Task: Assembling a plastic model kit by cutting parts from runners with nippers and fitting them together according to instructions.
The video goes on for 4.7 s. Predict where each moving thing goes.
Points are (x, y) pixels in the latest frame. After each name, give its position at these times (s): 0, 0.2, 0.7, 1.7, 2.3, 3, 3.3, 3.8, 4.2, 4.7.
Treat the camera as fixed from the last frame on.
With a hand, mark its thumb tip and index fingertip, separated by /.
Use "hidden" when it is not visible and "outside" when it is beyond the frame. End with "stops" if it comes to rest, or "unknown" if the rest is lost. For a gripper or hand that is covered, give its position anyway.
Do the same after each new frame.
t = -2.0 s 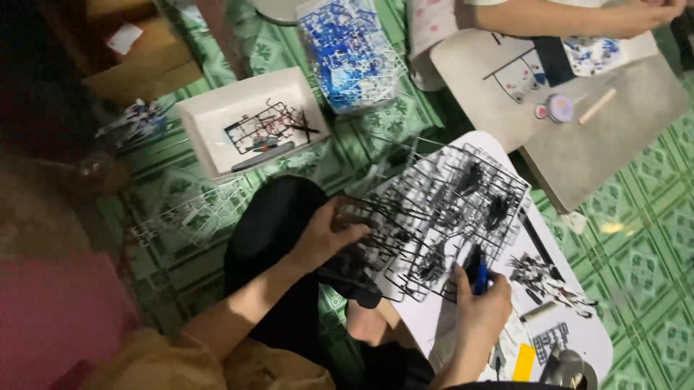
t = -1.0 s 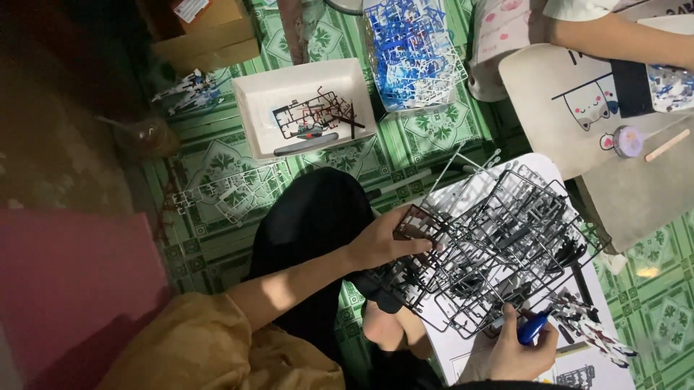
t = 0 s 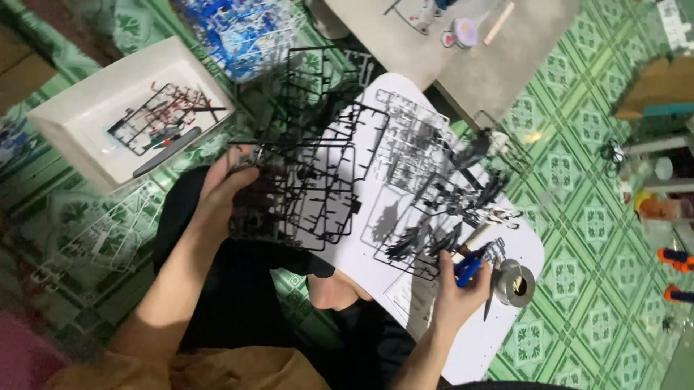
blue-handled nippers: (470, 265) (467, 271) (465, 271) (420, 227) (463, 274) (468, 278) (465, 275) (475, 283) (488, 297) (492, 298)
black runner with feather-shaped parts: (453, 204) (451, 201) (446, 206) (395, 165) (388, 166) stops
bunch of black runners: (304, 179) (304, 176) (300, 172) (358, 212) (407, 222) (416, 229) (415, 228) (415, 227) (421, 234) (419, 247)
large gray runner with long blade part: hidden hidden (272, 139) (363, 145) (402, 159) (401, 169) (410, 169) (405, 171) (409, 173) (411, 175)
left hand: (249, 174)/(254, 152) (250, 174)/(259, 152) (262, 168)/(256, 141) (332, 205)/(325, 189) (347, 194)/(360, 177) (354, 190)/(368, 198) (366, 209)/(369, 202) (368, 218)/(370, 208) (373, 220)/(375, 212) (369, 221)/(373, 213)
right hand: (446, 254)/(461, 257) (443, 256)/(463, 257) (440, 254)/(462, 258) (402, 222)/(417, 222) (438, 270)/(442, 262) (451, 275)/(454, 267) (449, 271)/(453, 264) (465, 279)/(462, 271) (488, 296)/(480, 288) (494, 297)/(492, 289)

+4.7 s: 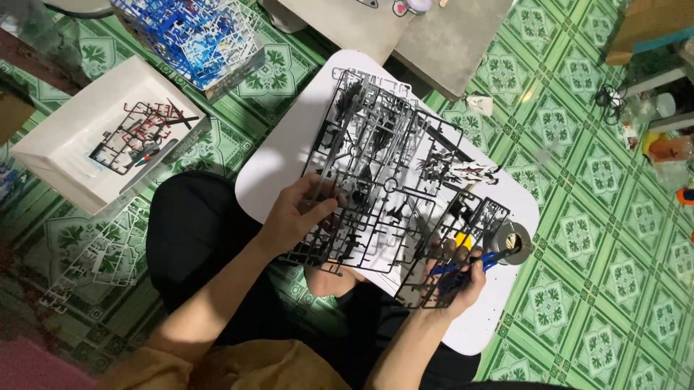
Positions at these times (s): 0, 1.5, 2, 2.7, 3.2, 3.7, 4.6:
blue-handled nippers: (480, 262) (472, 250) (468, 253) (422, 229) (411, 222) (476, 233) (500, 277)
bunch of black runners: (396, 222) (447, 231) (459, 233) (422, 257) (390, 240) (436, 209) (477, 250)
large gray runner with long blade part: (369, 152) (365, 156) (356, 157) (346, 177) (303, 173) (399, 204) (386, 200)
left hand: (335, 202)/(340, 195) (329, 174)/(338, 176) (340, 172)/(350, 178) (313, 186)/(323, 169) (285, 186)/(290, 164) (378, 191)/(389, 203) (368, 183)/(376, 194)
right hand: (482, 261)/(480, 253) (451, 256)/(462, 242) (454, 253)/(456, 253) (405, 226)/(410, 218) (390, 220)/(394, 206) (456, 233)/(464, 217) (489, 277)/(493, 278)

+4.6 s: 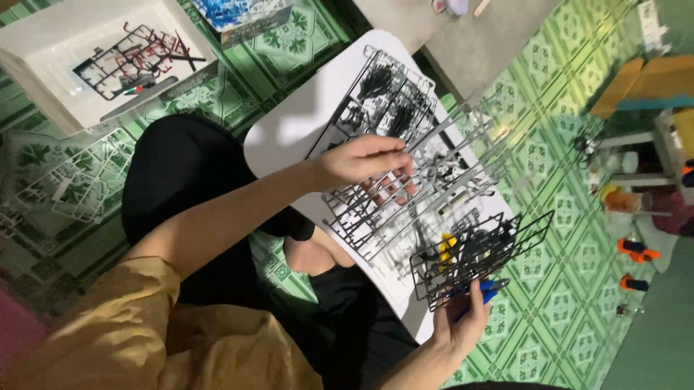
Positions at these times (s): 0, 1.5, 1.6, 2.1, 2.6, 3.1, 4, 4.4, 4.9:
blue-handled nippers: (488, 288) (461, 286) (461, 286) (465, 286) (458, 286) (457, 288) (453, 288) (456, 289) (461, 290)
bunch of black runners: (472, 258) (435, 251) (435, 250) (440, 251) (436, 251) (434, 252) (433, 255) stops
large gray runner with long blade part: (418, 184) (393, 141) (395, 139) (408, 114) (401, 114) (404, 122) (444, 140) (451, 148) (447, 130)
left hand: (404, 162)/(407, 176) (374, 124)/(383, 138) (374, 123)/(367, 147) (370, 103)/(390, 115) (361, 100)/(389, 112) (368, 111)/(358, 129) (428, 100)/(428, 131) (424, 110)/(441, 135) (412, 105)/(411, 132)
right hand: (478, 285)/(481, 287) (448, 280)/(454, 283) (449, 280)/(455, 282) (452, 282)/(456, 280) (450, 282)/(453, 280) (448, 285)/(450, 282) (447, 284)/(449, 282) (448, 286)/(451, 282) (453, 285)/(455, 283)

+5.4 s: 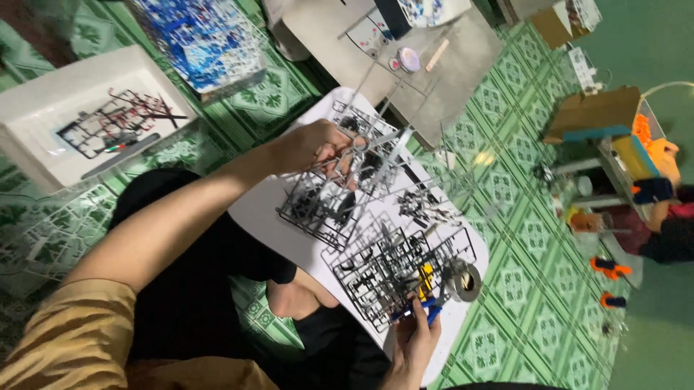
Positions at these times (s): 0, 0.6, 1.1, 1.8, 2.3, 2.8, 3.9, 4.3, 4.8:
blue-handled nippers: (429, 310) (433, 309) (432, 309) (431, 303) (433, 302) (430, 301) (420, 273) (425, 269) (427, 260)
bunch of black runners: (399, 276) (405, 273) (405, 273) (404, 269) (407, 266) (399, 263) (385, 232) (386, 235) (381, 225)
large gray runner with long blade part: (380, 157) (374, 135) (352, 130) (352, 115) (326, 117) (169, 152) (83, 209) (51, 229) (51, 229)
left hand: (345, 141)/(343, 175) (344, 141)/(352, 138) (326, 122)/(328, 150) (302, 118)/(327, 122) (293, 104)/(324, 109) (165, 117)/(189, 104) unknown
right hand: (419, 305)/(422, 297) (424, 306)/(426, 297) (424, 305)/(427, 294) (423, 299)/(427, 289) (422, 299)/(426, 290) (418, 296)/(423, 287) (407, 269)/(420, 260) (411, 263)/(422, 253) (408, 255)/(419, 250)

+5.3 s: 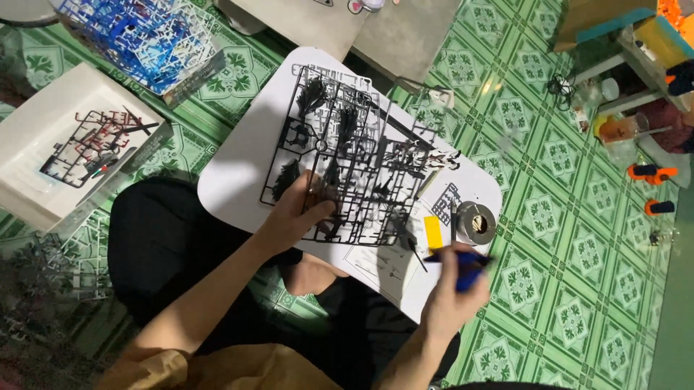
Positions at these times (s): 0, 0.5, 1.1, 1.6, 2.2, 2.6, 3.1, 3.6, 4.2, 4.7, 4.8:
blue-handled nippers: (468, 266) (431, 264) (435, 267) (410, 266) (445, 279) (433, 278) (405, 274) (387, 265) (407, 305) (394, 272) (383, 264)
black runner with feather-shaped parts: (320, 145) (320, 145) (320, 145) (320, 145) (320, 145) (320, 145) (320, 145) (320, 145) (319, 157) (313, 158) (310, 158)
bunch of black runners: (363, 195) (398, 189) (391, 198) (371, 196) (407, 199) (391, 201) (397, 227) (366, 222) (402, 258) (385, 229) (372, 219)
left hand: (332, 209)/(330, 194) (339, 201)/(338, 199) (309, 182)/(323, 189) (333, 210)/(330, 203) (336, 195)/(338, 199) (353, 224)/(346, 211) (332, 205)/(326, 194) (275, 161)/(275, 139) (301, 160)/(278, 134) (294, 175)/(274, 124) (290, 172)/(268, 123)
right hand: (445, 253)/(454, 245) (412, 253)/(416, 251) (421, 258)/(424, 255) (392, 261)/(393, 260) (435, 274)/(435, 274) (420, 271)/(420, 270) (411, 271)/(418, 257) (381, 264)/(389, 250) (412, 305)/(422, 293) (392, 279)/(401, 263) (385, 266)/(392, 247)

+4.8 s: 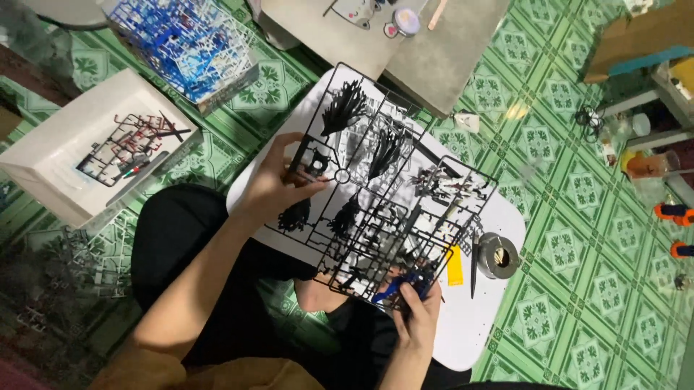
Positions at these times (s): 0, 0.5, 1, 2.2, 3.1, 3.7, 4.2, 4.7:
blue-handled nippers: (403, 286) (371, 207) (387, 197) (442, 183) (414, 198) (395, 223) (404, 216) (409, 220)
black runner with feather-shaped parts: (342, 174) (317, 155) (245, 131) (239, 140) (281, 159) (354, 163) stops
bunch of black runners: (396, 238) (318, 195) (255, 183) (246, 191) (288, 199) (361, 178) stops
small gray runner: hidden (388, 152) (380, 151) (420, 169) (377, 174) hidden hidden hidden
small dark runner: (108, 158) (108, 158) (108, 158) (108, 158) (108, 158) (108, 158) (121, 140) (100, 102)
left hand: (321, 187)/(304, 135) (271, 174)/(275, 155) (223, 170)/(205, 129) (205, 174)/(195, 138) (251, 179)/(240, 146) (314, 162)/(293, 133) (107, 162)/(93, 150) (93, 132)/(97, 129)
right hand: (405, 289)/(413, 269) (340, 214)/(349, 202) (355, 196)/(375, 187) (418, 213)/(438, 143) (387, 197)/(402, 168) (374, 225)/(390, 206) (385, 214)/(400, 195) (390, 214)/(403, 197)

